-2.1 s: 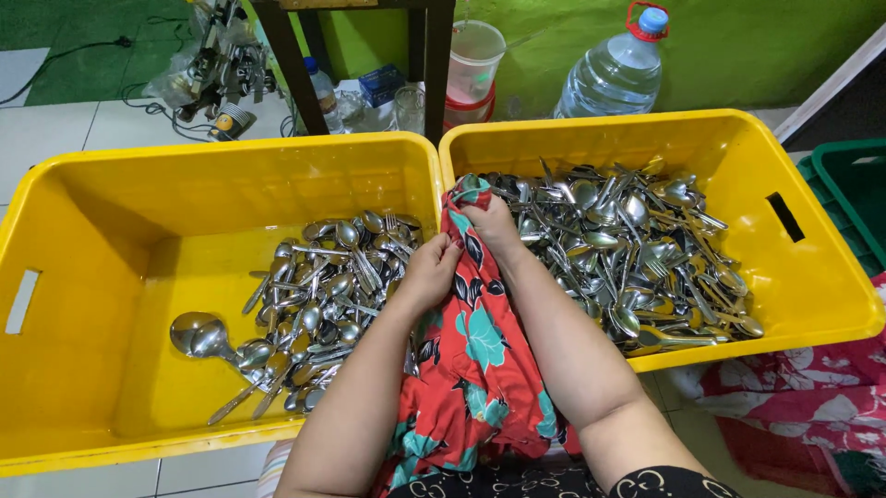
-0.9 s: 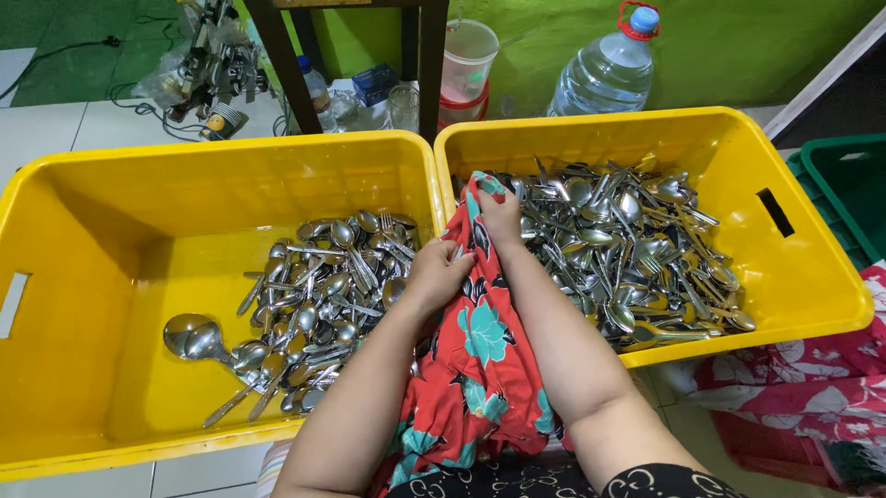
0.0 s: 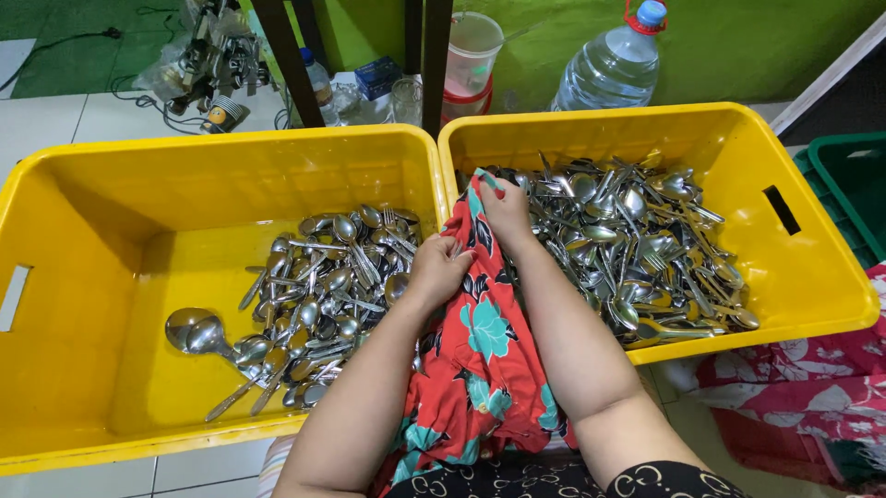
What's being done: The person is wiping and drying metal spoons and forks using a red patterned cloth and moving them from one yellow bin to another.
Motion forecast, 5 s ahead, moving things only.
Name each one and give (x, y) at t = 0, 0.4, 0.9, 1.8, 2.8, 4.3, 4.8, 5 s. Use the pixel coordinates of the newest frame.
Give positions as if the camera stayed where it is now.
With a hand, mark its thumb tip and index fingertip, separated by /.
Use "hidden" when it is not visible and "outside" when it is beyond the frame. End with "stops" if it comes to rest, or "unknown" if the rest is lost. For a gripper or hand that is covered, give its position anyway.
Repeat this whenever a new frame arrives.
metal tablespoon: hidden hidden hidden (445, 191) (457, 228) (459, 218) (460, 202) (461, 223)
right hand: (479, 188)/(475, 195) (457, 213)/(475, 195) (481, 188)/(488, 206) (455, 200)/(456, 203) (476, 189)/(476, 190) (478, 198)/(484, 198) (464, 209)/(468, 209) (482, 192)/(484, 193)

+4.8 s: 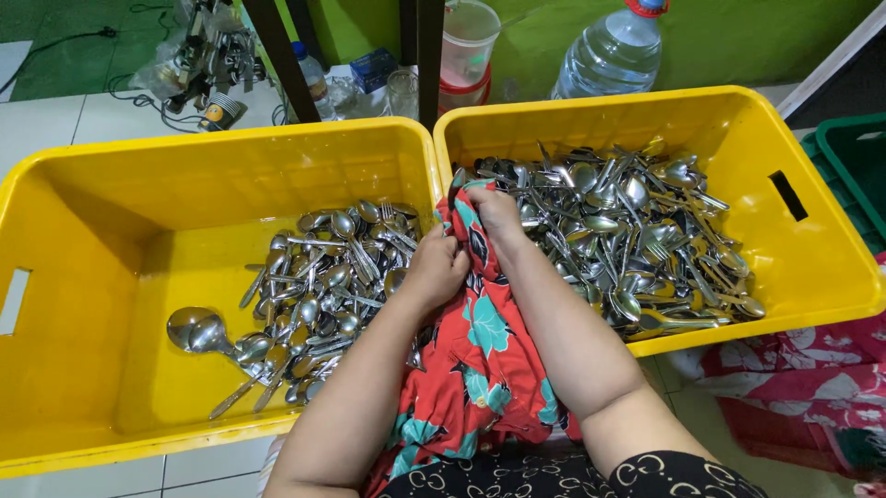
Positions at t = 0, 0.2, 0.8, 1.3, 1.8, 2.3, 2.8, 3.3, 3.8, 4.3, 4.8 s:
metal tablespoon: (455, 194) (457, 215) (449, 196) (455, 218) (456, 242) (459, 243) (454, 244) (458, 240) (459, 241) (434, 175) (524, 138)
left hand: (470, 255)/(458, 264) (476, 261)/(465, 269) (470, 252)/(459, 264) (473, 241)/(463, 263) (471, 248)/(457, 268) (475, 247)/(463, 268) (469, 246)/(457, 268) (473, 255)/(462, 270) (473, 250)/(462, 267) (455, 236)/(446, 256) (463, 229)/(450, 222)
right hand: (460, 200)/(463, 201) (477, 182)/(480, 184) (454, 210)/(458, 207) (489, 167)/(487, 167) (443, 205)/(447, 190) (451, 188)/(450, 194) (452, 208)/(450, 169) (456, 186)/(459, 173) (470, 179)/(462, 189) (438, 191)/(435, 201) (510, 164)/(504, 160)

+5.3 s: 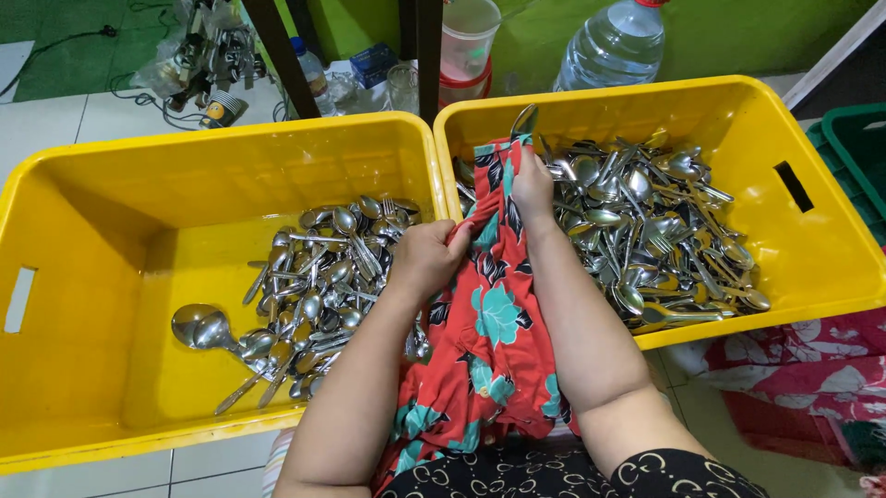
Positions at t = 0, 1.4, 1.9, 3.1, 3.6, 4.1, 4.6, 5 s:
red floral cloth: (483, 326) (466, 358) (460, 361) (465, 332) (461, 322) stops
metal tablespoon: (523, 127) (362, 200) (344, 204) hidden hidden hidden hidden hidden
left hand: (465, 231)/(448, 254) (351, 183)/(358, 183) (321, 180)/(329, 179) (366, 209)/(354, 217) (399, 294)/(376, 284) (375, 316)/(362, 304) (392, 250)/(393, 250) (339, 193)/(345, 193)
right hand: (522, 150)/(503, 167) (388, 245)/(399, 255) (389, 261)/(400, 271) (466, 170)/(451, 179) (473, 169)/(459, 173) (459, 188)/(453, 185) (458, 189)/(453, 181) (459, 181)/(456, 168)

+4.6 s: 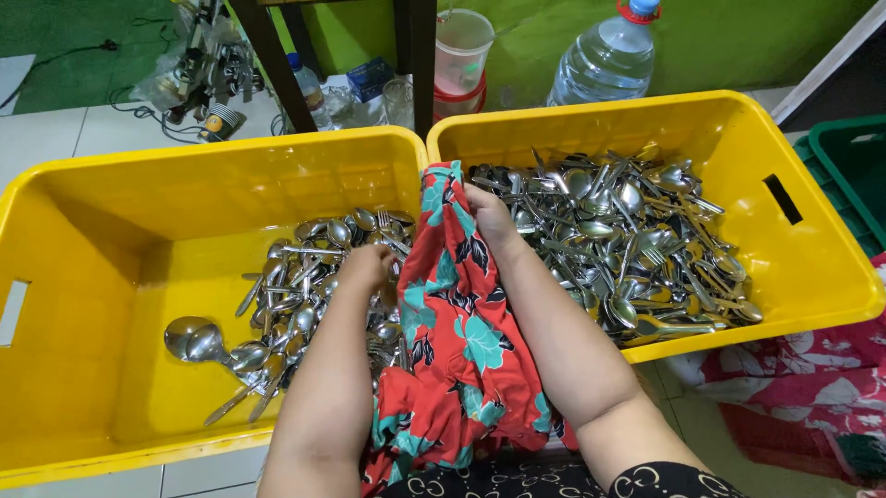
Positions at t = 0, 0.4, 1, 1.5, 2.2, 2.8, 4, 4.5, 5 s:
red floral cloth: (460, 332) (462, 331) (464, 335) (470, 338) (471, 343) (472, 345) (485, 330) (477, 344) (479, 348)
wide metal soup spoon: hidden (379, 219) (380, 225) (438, 176) (448, 179) hidden (471, 205) hidden hidden
left hand: (391, 261)/(392, 261) (339, 205)/(345, 205) (335, 204)/(340, 204) (423, 221)/(416, 213) (445, 242)/(453, 241) (440, 235)/(453, 244) (449, 242)/(454, 255) (451, 251)/(458, 264) (455, 257)/(453, 270)
right hand: (455, 202)/(451, 194) (457, 194)/(454, 181) (457, 194)/(454, 182) (445, 196)/(447, 172) (447, 198)/(443, 198) (446, 207)/(451, 189) (527, 148)/(518, 147) (471, 230)/(470, 215) (470, 244)/(460, 228)

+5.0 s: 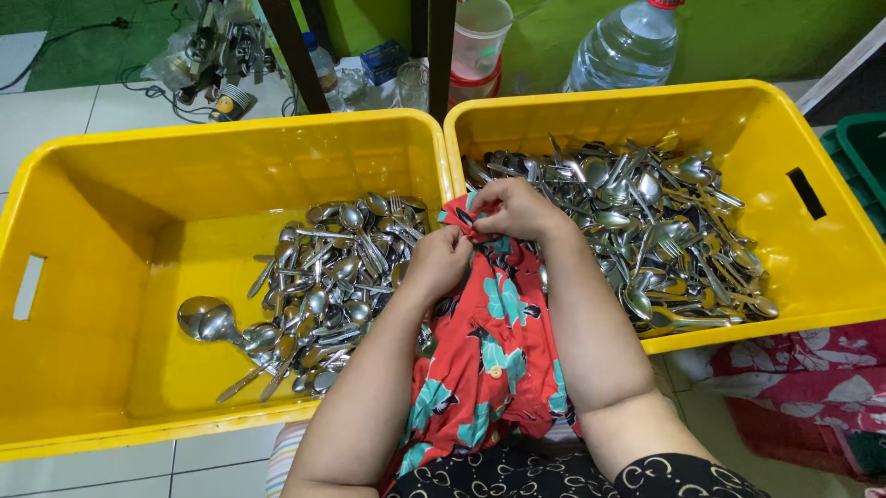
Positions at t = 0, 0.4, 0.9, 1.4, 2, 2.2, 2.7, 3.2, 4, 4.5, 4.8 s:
left hand: (465, 243)/(463, 256) (453, 234)/(451, 247) (455, 226)/(451, 240) (451, 231)/(451, 244) (452, 227)/(448, 241) (452, 225)/(450, 238) (456, 222)/(454, 237) (460, 222)/(456, 238) (468, 232)/(460, 238) (453, 235)/(444, 231) (453, 225)/(446, 230)
right hand: (480, 230)/(470, 214) (463, 221)/(455, 208) (480, 196)/(471, 185) (467, 219)/(460, 211) (470, 197)/(464, 191) (463, 206)/(460, 200) (468, 204)/(463, 197) (483, 184)/(477, 173) (486, 176)/(483, 179) (451, 201)/(455, 203) (450, 199)/(451, 203)

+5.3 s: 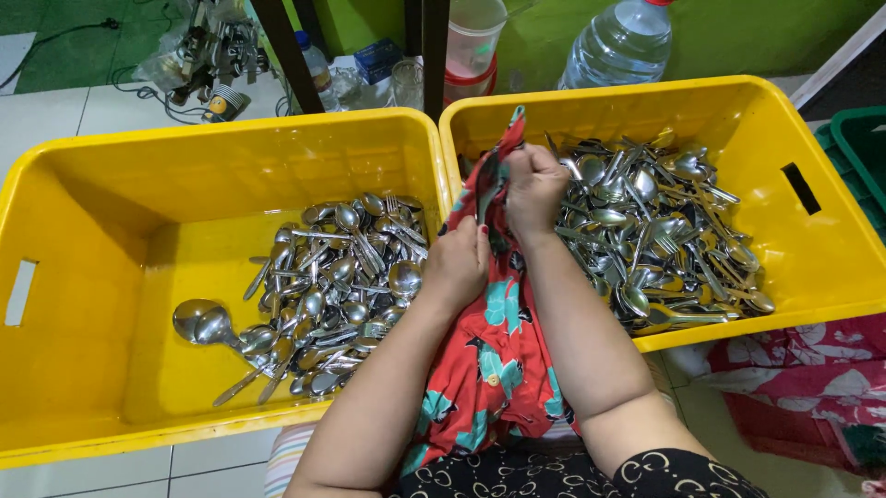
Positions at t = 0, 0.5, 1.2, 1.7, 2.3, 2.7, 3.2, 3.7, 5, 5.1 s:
wide metal soup spoon: (487, 187) (469, 179) (475, 191) (466, 179) (459, 174) (463, 189) (467, 207) (465, 184) (451, 169) (456, 167)
left hand: (488, 231)/(476, 244) (472, 225)/(467, 239) (476, 229)/(469, 244) (463, 226)/(455, 240) (463, 217)/(464, 238) (464, 227)/(465, 248) (472, 232)/(469, 252) (466, 232)/(465, 251) (450, 209)/(432, 235) (448, 209)/(430, 236)
right hand: (510, 154)/(506, 155) (497, 153)/(493, 140) (491, 165)/(480, 164) (481, 179)/(478, 194) (484, 172)/(482, 172) (471, 193)/(465, 180) (474, 185)/(470, 176) (468, 215)/(460, 204) (441, 203)/(437, 190) (442, 197)/(440, 186)

